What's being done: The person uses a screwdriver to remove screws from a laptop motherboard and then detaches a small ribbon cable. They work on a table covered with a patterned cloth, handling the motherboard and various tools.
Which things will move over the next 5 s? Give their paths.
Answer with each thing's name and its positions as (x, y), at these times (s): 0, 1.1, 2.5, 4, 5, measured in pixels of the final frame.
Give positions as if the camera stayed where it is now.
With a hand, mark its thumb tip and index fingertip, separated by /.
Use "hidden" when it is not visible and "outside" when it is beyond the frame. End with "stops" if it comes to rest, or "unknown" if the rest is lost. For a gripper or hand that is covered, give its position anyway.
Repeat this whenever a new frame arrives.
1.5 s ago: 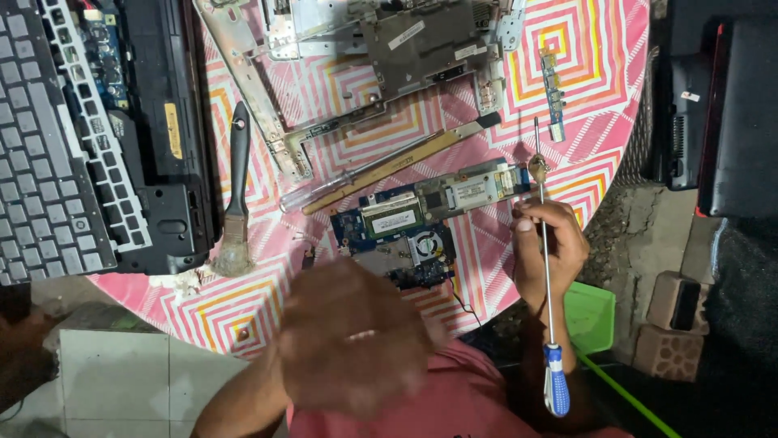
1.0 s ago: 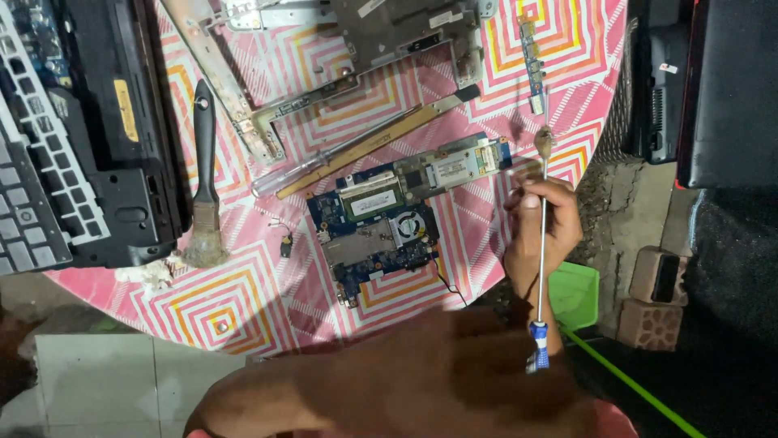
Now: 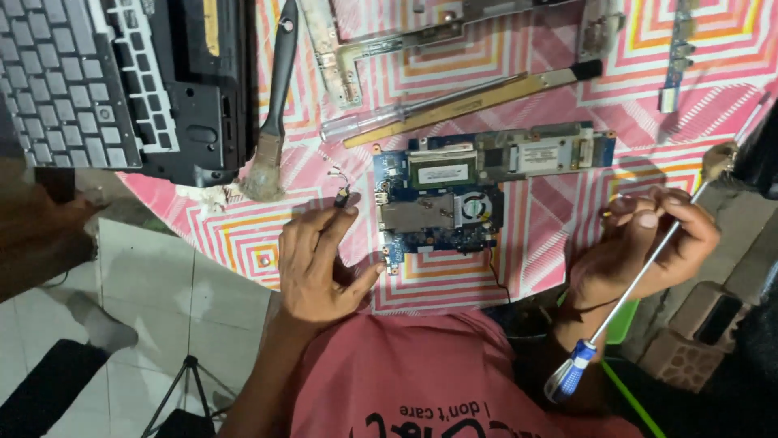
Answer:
long screwdriver with blue and white handle: (650, 260) (625, 265) (610, 284) (518, 350) (552, 261)
left hand: (383, 261)/(353, 215) (338, 204)/(331, 185) (401, 214)/(404, 215) (373, 260)/(387, 248) (346, 255)/(352, 252)
right hand: (651, 212)/(664, 213) (628, 205)/(646, 203) (606, 235)/(583, 218) (455, 316)/(434, 310) (671, 278)/(631, 252)

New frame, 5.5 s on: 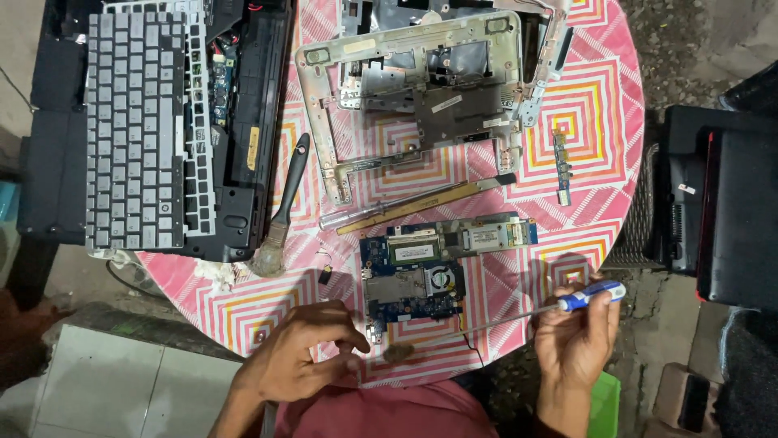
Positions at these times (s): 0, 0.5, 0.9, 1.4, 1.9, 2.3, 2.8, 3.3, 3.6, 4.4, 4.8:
long screwdriver with blue and white handle: (511, 320) (520, 339) (516, 370) (503, 364) (525, 357) (500, 341) (482, 334) (466, 323) (456, 327) stops
thin black cable with jack: (472, 346) (480, 347) (487, 349) (502, 333) (496, 303) (483, 268) (482, 266) (473, 259) (475, 263) (482, 247) (482, 247)
left hand: (354, 346)/(369, 344) (461, 352)/(482, 341) (475, 340)/(461, 335) (455, 353)/(462, 330) (452, 313)/(449, 309) (452, 295)/(446, 294) (447, 298)/(456, 290) (452, 302)/(454, 288) (440, 302)/(441, 292) (325, 277)/(321, 273) (326, 278)/(325, 272)
right hand: (603, 295)/(594, 277) (634, 306)/(636, 289) (631, 319)/(630, 295) (612, 320)/(610, 299) (639, 337)/(645, 321) (582, 326)/(596, 314) (571, 318)/(587, 308) (538, 305)/(569, 288) (565, 315)/(589, 299) (448, 295)/(459, 283) (450, 292)/(452, 278)

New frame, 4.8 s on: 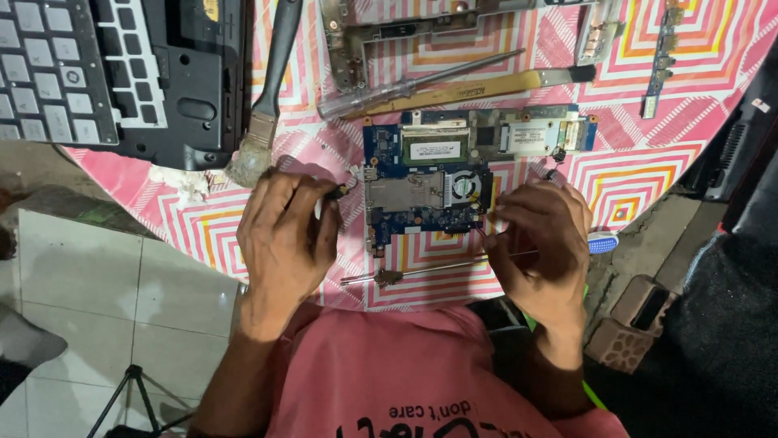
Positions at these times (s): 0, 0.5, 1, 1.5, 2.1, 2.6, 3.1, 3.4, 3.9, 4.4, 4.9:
small black component with short thin wires: (338, 191) (340, 196) (368, 206) (380, 217) (375, 225) (378, 218) (376, 211) (359, 202) (349, 199) stops
thin black cable with jack: (551, 174) (548, 179) (546, 181) (548, 184) (554, 183) (562, 183) (529, 238) (521, 238) (511, 246) stops
left hand: (334, 199)/(333, 191) (336, 202)/(333, 196) (361, 211)/(365, 213) (362, 225)/(381, 224) (367, 220)/(370, 214) (370, 220)/(371, 216) (366, 204)/(361, 211) (351, 202)/(345, 208) (337, 202)/(334, 193) stops
right hand: (489, 228)/(497, 213) (479, 234)/(489, 217) (479, 235)/(490, 220) (491, 239)/(503, 229) (508, 232)/(516, 224) (500, 236)/(502, 236) (512, 231)/(520, 230) (513, 228)/(521, 226) (519, 191)/(548, 144) (525, 168)/(533, 110) (548, 176)/(546, 115)

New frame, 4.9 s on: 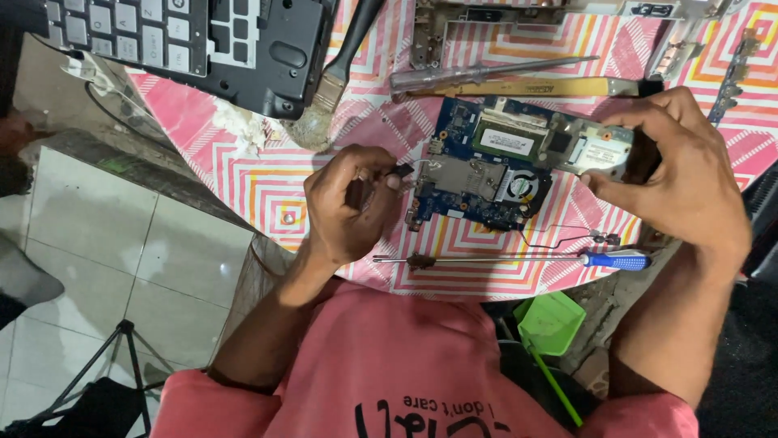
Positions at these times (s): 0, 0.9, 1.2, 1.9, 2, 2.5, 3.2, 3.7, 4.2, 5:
blue laptop motherboard: (504, 162) (568, 163) (550, 166) (500, 174) (498, 174) (490, 176) (488, 177) (484, 191) stops
small black component with short thin wires: (404, 170) (387, 168) (384, 166) (391, 166) (394, 166) (402, 168) (404, 169) (434, 177) hidden hidden
left hand: (388, 173)/(390, 167) (374, 170)/(371, 166) (371, 168)/(368, 162) (376, 168)/(377, 165) (380, 168)/(379, 164) (385, 169)/(389, 166) (388, 167)/(391, 167) (426, 172)/(432, 169) (522, 120)/(532, 116) (527, 111)/(521, 111)
right hand: (595, 183)/(605, 122) (709, 185)/(743, 168) (701, 205)/(710, 203) (589, 209)/(595, 208) (580, 210)/(589, 207) (575, 224)/(568, 190) (581, 225)/(571, 188) (553, 227)/(558, 227) (565, 176)/(564, 172) (563, 165)/(557, 165)

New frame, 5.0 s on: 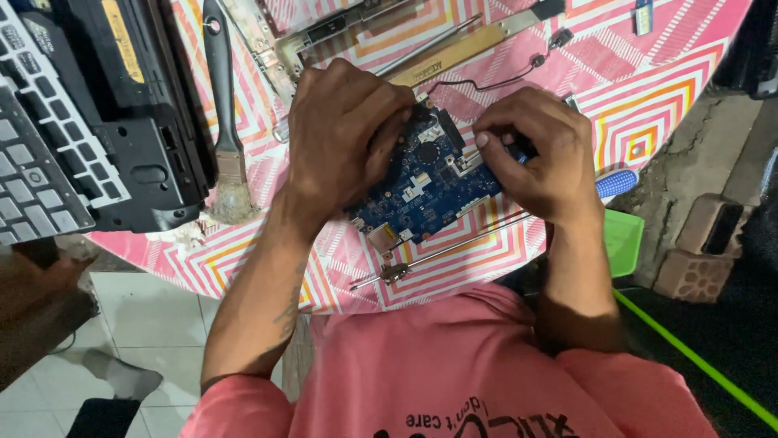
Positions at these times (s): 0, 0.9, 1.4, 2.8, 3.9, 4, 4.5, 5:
small black component with short thin wires: hidden hidden hidden (404, 101) hidden hidden (578, 78) (568, 83)
left hand: (409, 104)/(406, 104) (406, 108)/(404, 107) (405, 109)/(402, 109) (384, 92)/(400, 92) (541, 94)/(547, 87) (565, 80)/(571, 72) (587, 74)/(571, 77) (564, 72)/(552, 79)
right hand: (484, 131)/(480, 133) (456, 134)/(449, 134) (436, 128)/(437, 127) (655, 89)/(661, 95) (614, 84)/(621, 86) (614, 85)/(622, 88) (605, 87)/(615, 86) (599, 93)/(610, 90)

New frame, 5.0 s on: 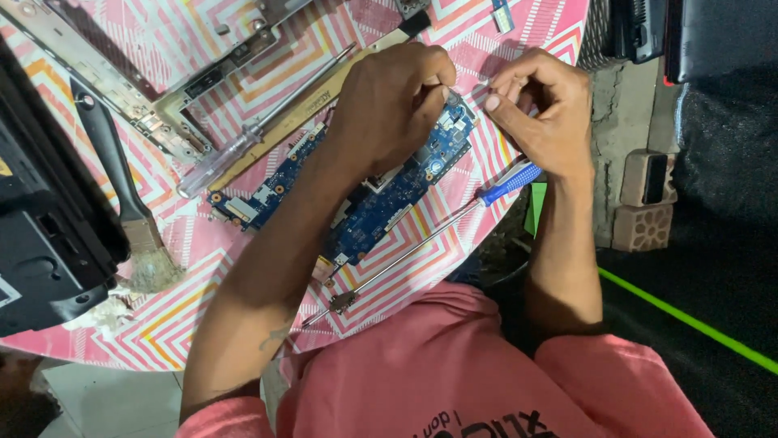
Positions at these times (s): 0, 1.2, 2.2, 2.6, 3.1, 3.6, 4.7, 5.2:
left hand: (443, 84)/(437, 92) (430, 94)/(424, 94) stops
right hand: (485, 94)/(494, 90) (461, 123)/(473, 113) (448, 123)/(452, 122) (453, 123)/(454, 116) (448, 122)/(460, 120) (450, 132)/(455, 129) (451, 121)/(449, 118) (450, 123)/(447, 117)

